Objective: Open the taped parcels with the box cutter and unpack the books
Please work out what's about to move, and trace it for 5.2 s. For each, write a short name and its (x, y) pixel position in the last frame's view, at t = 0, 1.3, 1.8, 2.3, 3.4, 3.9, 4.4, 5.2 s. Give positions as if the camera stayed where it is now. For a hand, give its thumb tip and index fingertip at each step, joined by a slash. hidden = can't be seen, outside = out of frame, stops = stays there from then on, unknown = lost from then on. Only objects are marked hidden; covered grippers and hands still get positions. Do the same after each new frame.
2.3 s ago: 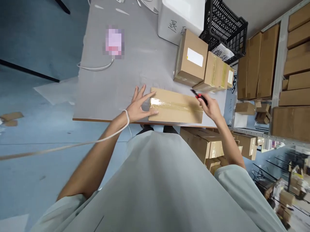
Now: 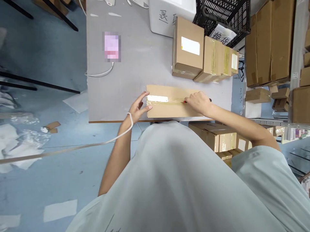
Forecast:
long taped cardboard box: (174, 102) (162, 102) (168, 97) (190, 101) (189, 104) (191, 104) (192, 104) (191, 101)
red and black box cutter: (187, 101) (206, 104) (208, 105) (216, 102) (180, 115) (177, 117) (184, 123) (218, 105)
left hand: (152, 106)/(149, 93) (140, 97)/(131, 90) (138, 95)/(136, 92) (169, 89)/(168, 89) (175, 98)/(174, 94) (174, 98)/(175, 94) (172, 92)/(172, 90) (209, 104)/(211, 98)
right hand: (189, 103)/(189, 102) (204, 104)/(203, 107) (203, 104)/(203, 107) (211, 103)/(213, 102) (183, 121)/(179, 109) (182, 127)/(180, 114) (189, 133)/(187, 119) (219, 110)/(217, 100)

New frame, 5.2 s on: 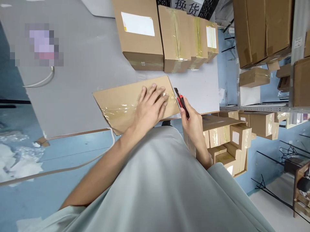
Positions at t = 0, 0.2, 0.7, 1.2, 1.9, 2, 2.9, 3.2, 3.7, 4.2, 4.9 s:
long taped cardboard box: (136, 104) (135, 104) (135, 104) (144, 103) (111, 107) (117, 104) (115, 107) (118, 106) (116, 107) (120, 106) (133, 103)
red and black box cutter: (181, 102) (179, 102) (176, 100) (194, 106) (168, 97) (173, 96) (128, 99) (99, 111) (102, 109) (95, 110) (147, 103)
left hand: (167, 104)/(171, 95) (168, 104)/(171, 96) (166, 103)/(170, 96) (136, 105)/(119, 87) (52, 113)/(49, 108) (58, 108)/(60, 103) (86, 116)/(88, 96) (95, 119)/(99, 103) (96, 121)/(100, 104) (92, 121)/(101, 105) (107, 109)/(98, 97)
right hand: (182, 109)/(182, 96) (181, 108)/(180, 95) (178, 114)/(177, 97) (189, 112)/(196, 103) (161, 94)/(167, 100) (166, 94)/(171, 99) (119, 107)/(131, 97) (96, 116)/(100, 107) (101, 114)/(106, 105) (101, 111)/(102, 107) (155, 101)/(153, 101)

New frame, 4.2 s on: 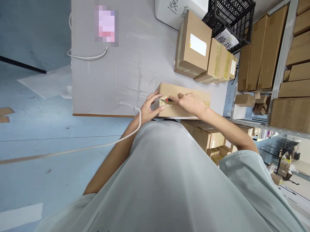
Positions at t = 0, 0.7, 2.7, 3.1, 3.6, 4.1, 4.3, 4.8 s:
long taped cardboard box: (183, 101) (184, 101) (190, 103) (192, 104) stops
red and black box cutter: (170, 100) (200, 103) (213, 103) (214, 110) (183, 112) (179, 113) (177, 116) (224, 109)
left hand: (165, 107)/(163, 96) (170, 101)/(166, 90) (168, 91)/(169, 89) (178, 93)/(180, 84) (178, 94)/(180, 86) (178, 94)/(180, 86) (177, 92)/(179, 84) (179, 87)/(177, 79)
right hand: (179, 102)/(172, 98) (206, 103)/(199, 103) (214, 106)/(213, 100) (210, 112)/(211, 105) (183, 117)/(184, 104) (181, 123)/(182, 109) (181, 127)/(180, 114) (217, 108)/(216, 111)

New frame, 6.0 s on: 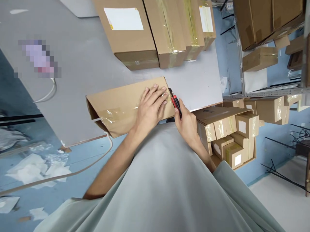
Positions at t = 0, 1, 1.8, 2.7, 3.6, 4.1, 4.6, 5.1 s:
long taped cardboard box: (130, 106) (134, 112) (138, 110) (103, 107) (131, 107) (129, 108) (126, 111) (119, 106)
red and black box cutter: (175, 102) (159, 129) (176, 122) (97, 138) stops
left hand: (167, 102)/(171, 94) (169, 108)/(176, 102) (120, 108)/(105, 95) (37, 119)/(34, 114) (42, 79)/(47, 76) unknown
right hand: (175, 110)/(177, 98) (176, 116)/(180, 104) (191, 104)/(192, 108) (163, 93)/(162, 96) (155, 93)/(162, 90) (156, 94)/(162, 90) (157, 95)/(163, 91) (145, 102)/(147, 78)

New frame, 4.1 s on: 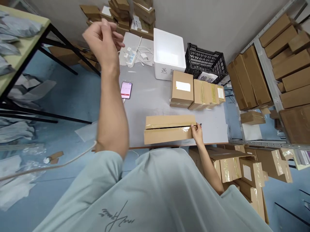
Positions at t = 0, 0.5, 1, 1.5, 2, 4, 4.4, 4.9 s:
long taped cardboard box: (170, 130) (171, 130) (170, 126) (172, 133) (172, 132) (170, 132) (177, 138) (177, 138)
book with American flag cover: hidden hidden (174, 129) (174, 129) (174, 129) hidden (182, 122) (163, 113)
white foam wrapping sleeve: hidden hidden (175, 132) (175, 132) (175, 132) hidden (185, 126) (197, 119)
right hand: (192, 124)/(192, 122) (195, 124)/(196, 123) (187, 127)/(189, 114) (179, 138)/(177, 130) (189, 135)/(193, 124) unknown

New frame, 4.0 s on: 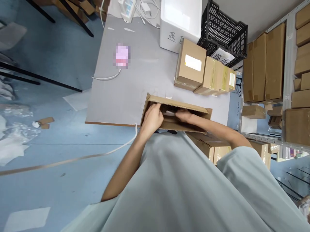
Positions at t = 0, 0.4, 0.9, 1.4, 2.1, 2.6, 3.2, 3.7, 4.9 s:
long taped cardboard box: (175, 115) (181, 120) stops
book with American flag cover: hidden (196, 107) (174, 91) (171, 79) (235, 84) (213, 74) (229, 71) (206, 65) (198, 39)
white foam wrapping sleeve: hidden (195, 111) (209, 106) (193, 112) (176, 120) stops
left hand: (159, 111)/(165, 104) (177, 108)/(177, 107) (173, 98)/(166, 93) (167, 95)/(159, 86) (204, 93)/(201, 75) (201, 83)/(191, 73) (205, 86)/(199, 67) (201, 81)/(188, 70) (195, 66)/(183, 61)

